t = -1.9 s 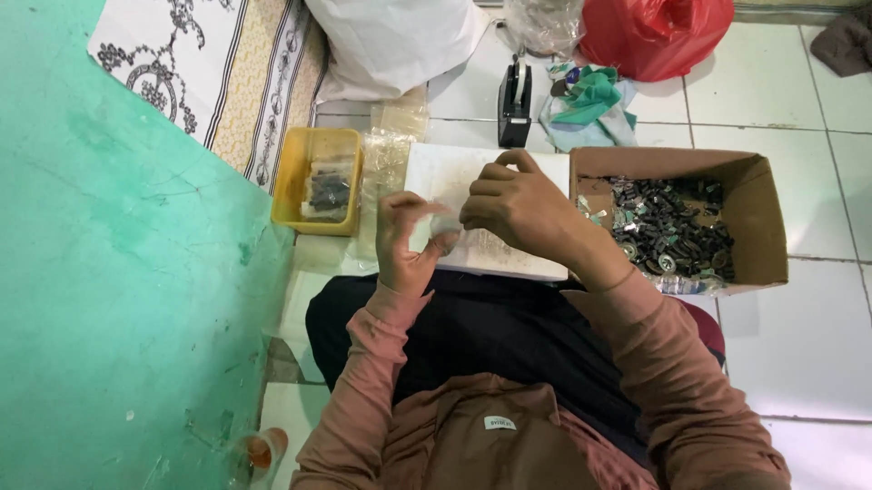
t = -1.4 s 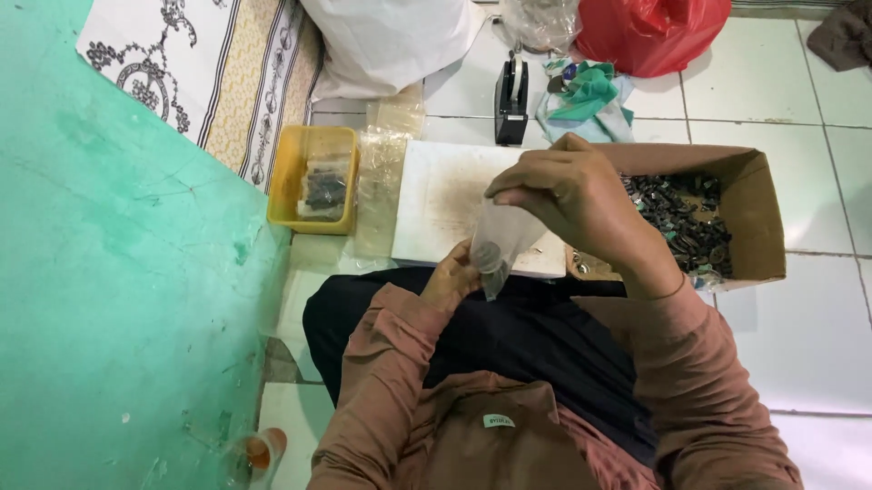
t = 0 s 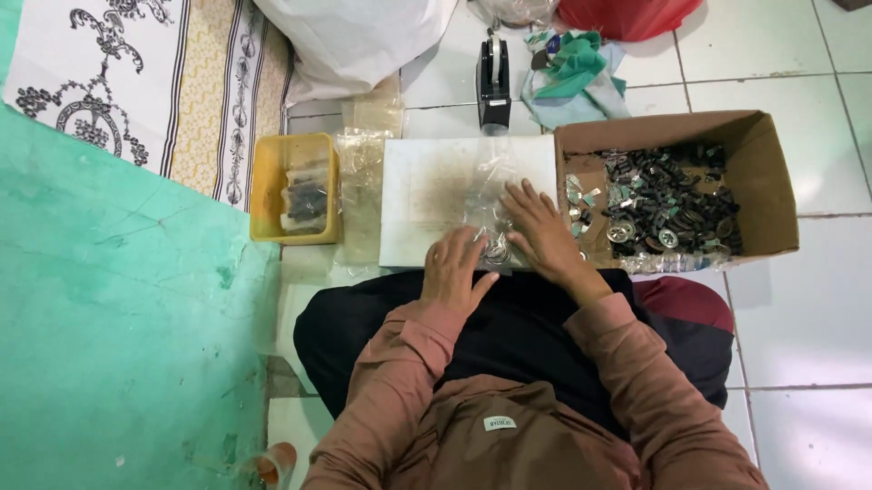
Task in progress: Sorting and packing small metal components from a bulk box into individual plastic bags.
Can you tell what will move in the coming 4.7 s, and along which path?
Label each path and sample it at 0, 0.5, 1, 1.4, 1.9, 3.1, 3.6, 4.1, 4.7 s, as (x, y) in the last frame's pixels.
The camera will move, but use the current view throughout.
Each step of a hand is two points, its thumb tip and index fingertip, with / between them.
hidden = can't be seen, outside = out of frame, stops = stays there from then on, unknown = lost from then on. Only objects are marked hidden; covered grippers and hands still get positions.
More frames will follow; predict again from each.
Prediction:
clear plastic bag of metal discs: (490, 225) (489, 243) (482, 216) (485, 220) (479, 218) (485, 215) (487, 222) (488, 219) (490, 227)
left hand: (501, 274)/(487, 234) (510, 290)/(505, 248) (462, 191)/(456, 176) (478, 177)/(470, 184) (498, 207)/(491, 177) (445, 173)/(463, 151) (472, 174)/(471, 163) (475, 193)/(468, 183) (481, 198)/(471, 172)
right hand: (503, 235)/(499, 194) (484, 239)/(466, 208) (499, 150)/(518, 148) (492, 161)/(503, 143) (468, 187)/(452, 161) (506, 178)/(497, 188) (497, 175)/(500, 163) (513, 178)/(493, 176) (504, 193)/(507, 180)

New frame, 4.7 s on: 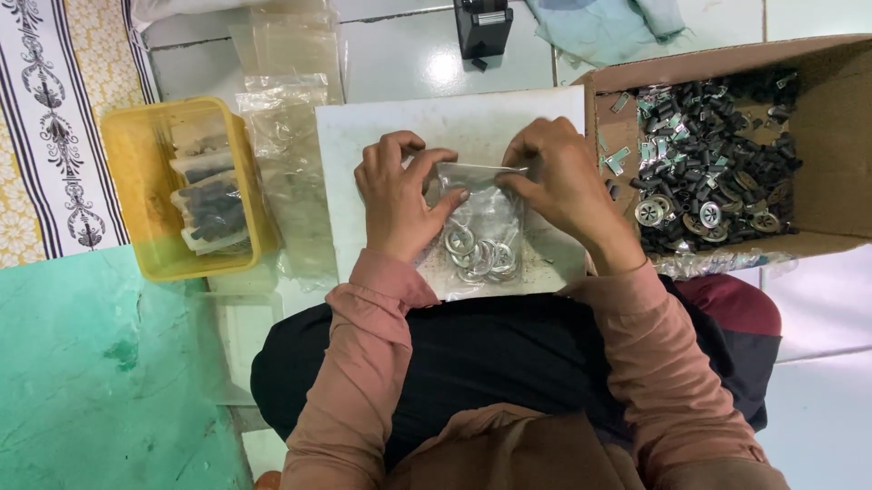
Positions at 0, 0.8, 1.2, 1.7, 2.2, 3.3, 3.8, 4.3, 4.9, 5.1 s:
clear plastic bag of metal discs: (481, 231) (483, 242) (481, 242) (485, 226) (481, 222) (475, 218) (470, 219) (472, 218) (469, 237) (482, 260)
left hand: (467, 195)/(451, 158) (455, 196)/(457, 192) (463, 217)/(460, 189) (469, 200)/(466, 198) (475, 207)/(468, 200) (469, 202)/(466, 196) (473, 199)/(468, 189) (470, 195)/(468, 186) (467, 220)/(439, 183) (501, 286)/(477, 232)
right hand: (501, 183)/(506, 166) (501, 198)/(502, 185) (492, 211)/(500, 184) (508, 201)/(498, 200) (536, 57)/(543, 30) (492, 48)/(512, 50) (488, 201)/(491, 201) (483, 196)/(519, 156) (479, 210)/(483, 181) (481, 238)/(482, 204)

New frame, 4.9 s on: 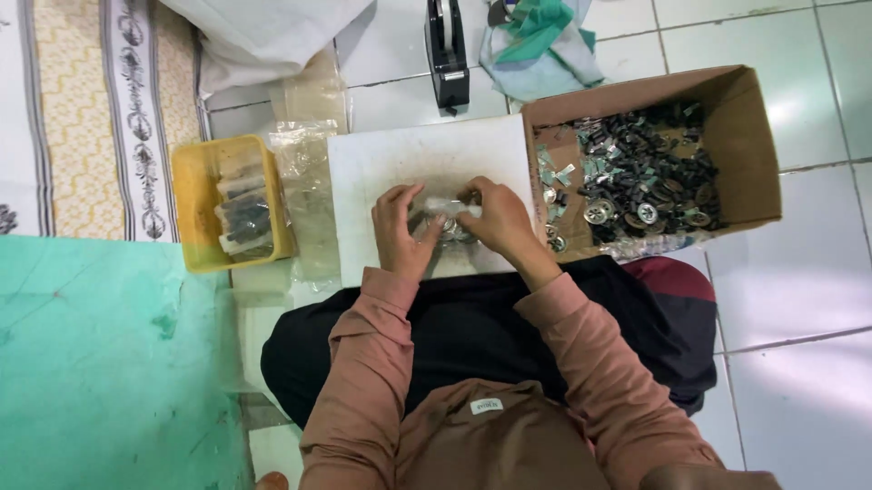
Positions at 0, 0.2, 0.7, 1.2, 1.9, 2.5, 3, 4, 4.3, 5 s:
clear plastic bag of metal discs: (448, 223) (457, 233) (471, 265) (474, 278) (405, 269) (244, 166) (212, 167) (225, 147) stops
left hand: (447, 214)/(424, 183) (482, 278)/(455, 222) (459, 270)/(459, 255) (460, 281)/(457, 270) (406, 273)/(361, 245) (256, 175)/(227, 159) (237, 181)/(181, 160) (539, 221)/(539, 189) (531, 220)/(536, 189) (536, 207)/(562, 169)
right hand: (461, 219)/(463, 198) (461, 232)/(460, 207) (511, 242)/(509, 221) (483, 283)/(490, 241) (418, 283)/(421, 233) (255, 182)/(246, 138) (335, 247)/(316, 231) (578, 227)/(600, 191) (576, 178)/(602, 140) (593, 162)/(585, 129)

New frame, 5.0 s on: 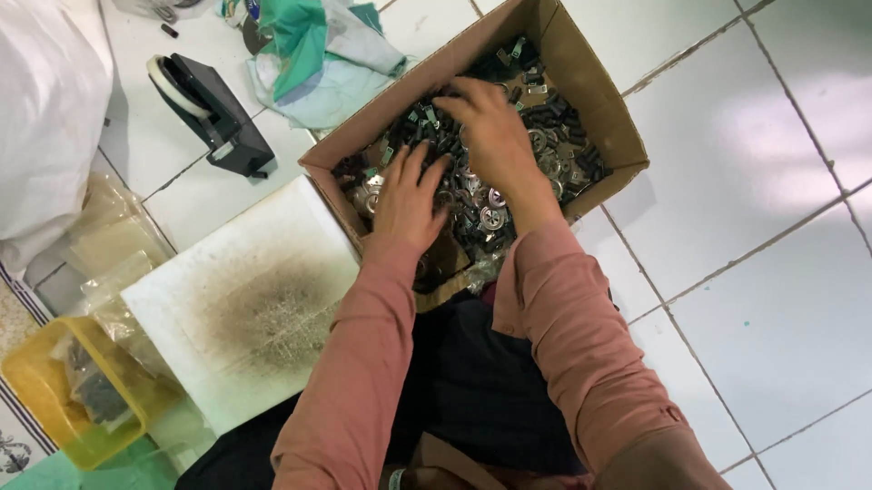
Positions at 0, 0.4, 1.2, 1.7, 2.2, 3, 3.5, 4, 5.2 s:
handful of round metal discs: hidden hidden (414, 179) (423, 171) (407, 187) (400, 185) (392, 189) (395, 188) (401, 189)
left hand: (441, 208)/(444, 156) (444, 192)/(441, 183) (410, 170)/(418, 150) (409, 164)/(423, 151) (403, 167)/(413, 151) (386, 157)/(407, 155) (387, 171)/(398, 152) (394, 177)/(397, 143) (386, 156)/(410, 161)
right hand: (472, 133)/(440, 101) (528, 179)/(531, 166) (502, 149)/(494, 141) (500, 166)/(486, 142) (491, 154)/(488, 137) (488, 134)/(473, 96) (477, 161)/(469, 143) (452, 183)/(451, 177) (529, 148)/(532, 119)

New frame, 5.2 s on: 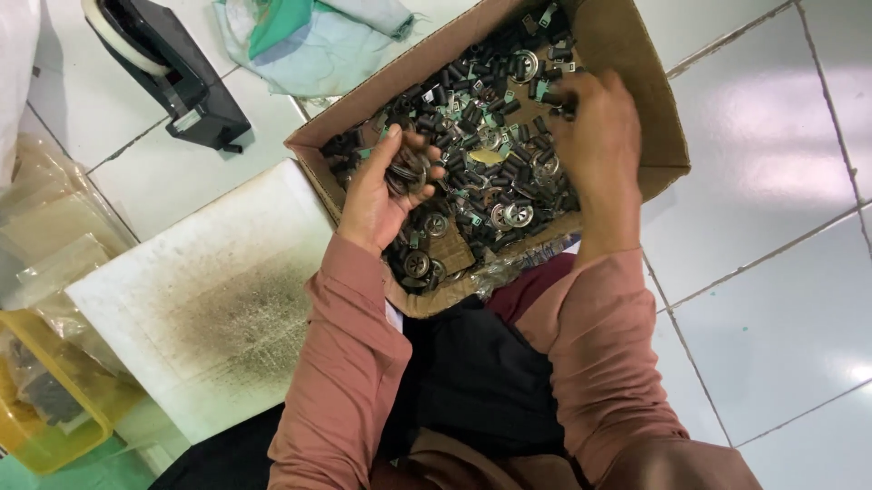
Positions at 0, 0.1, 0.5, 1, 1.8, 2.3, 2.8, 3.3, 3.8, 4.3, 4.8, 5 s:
handful of round metal discs: (407, 170) (408, 170) (408, 166) (404, 165) (404, 166) (405, 168) (408, 156) (408, 157) (377, 155) stops
round slotted metal disc: hidden hidden hidden (488, 117) (488, 117) (487, 108) (415, 148) (415, 153) hidden hidden hidden hidden
left hand: (392, 132)/(419, 138) (402, 135)/(415, 142) (407, 154)/(417, 119) (401, 154)/(411, 114) (401, 158)/(411, 115) (392, 138)/(416, 113) (402, 139)/(420, 123) (401, 133)/(416, 117) (360, 124)/(369, 117) (365, 134)/(370, 116) (369, 136)/(371, 115) (366, 141)/(371, 122)
right hand: (553, 128)/(559, 94) (562, 158)/(573, 128) (542, 204)/(544, 195) (516, 174)/(516, 163) (502, 104)/(505, 89) (486, 110)/(493, 97) (458, 114)/(447, 85) (433, 135)/(429, 111) (427, 239)/(425, 228) (441, 206)/(442, 194) (450, 173)/(431, 138) (433, 155)/(421, 155)

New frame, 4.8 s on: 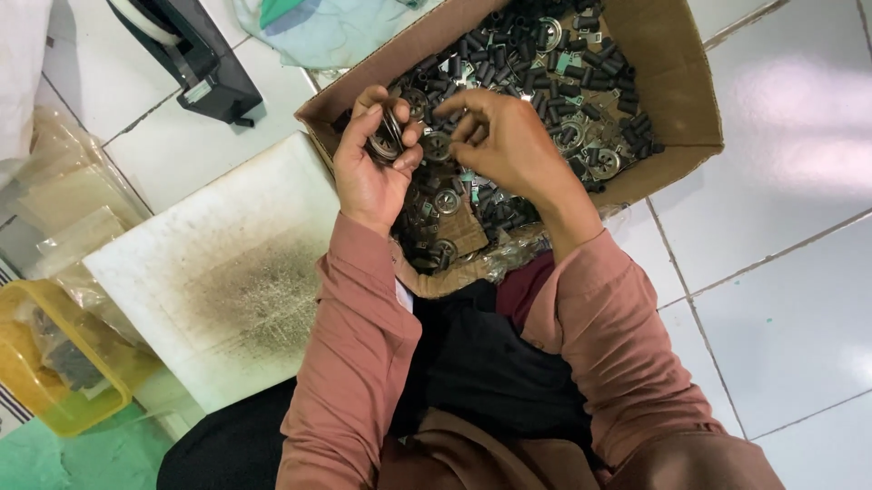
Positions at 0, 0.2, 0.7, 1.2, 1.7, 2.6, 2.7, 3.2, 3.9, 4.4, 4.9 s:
handful of round metal discs: (386, 135) (385, 139) (291, 268) (265, 416) (240, 295) (225, 283) (212, 287) (227, 283) (230, 298) (242, 281) (234, 279)
round slotted metal disc: hidden hidden hidden (449, 217) (270, 327) (136, 298) stops
round slotted metal disc: hidden hidden hidden hidden hidden (271, 225) (268, 224) (220, 250) (203, 263) stops
round slotted metal disc: hidden hidden hidden hidden hidden hidden hidden hidden hidden (219, 275) (225, 252)
left hand: (377, 114)/(380, 91) (374, 118)/(379, 99) (269, 251)/(277, 234) (253, 402)/(250, 392) (210, 284)/(217, 276) (203, 284)/(183, 254) (190, 288)/(169, 260) (205, 280)/(186, 249) (205, 280)/(185, 254) (212, 268)/(207, 242) (195, 273)/(194, 247)
right hand: (461, 155)/(442, 118) (444, 136)/(431, 136) (395, 215)/(375, 173) (467, 156)/(456, 134) (321, 253)/(301, 235) (236, 200)/(235, 184) (249, 205)/(238, 189) (232, 253)/(213, 238) (201, 322)/(191, 310) (225, 273)/(217, 246) (228, 257)/(217, 234)

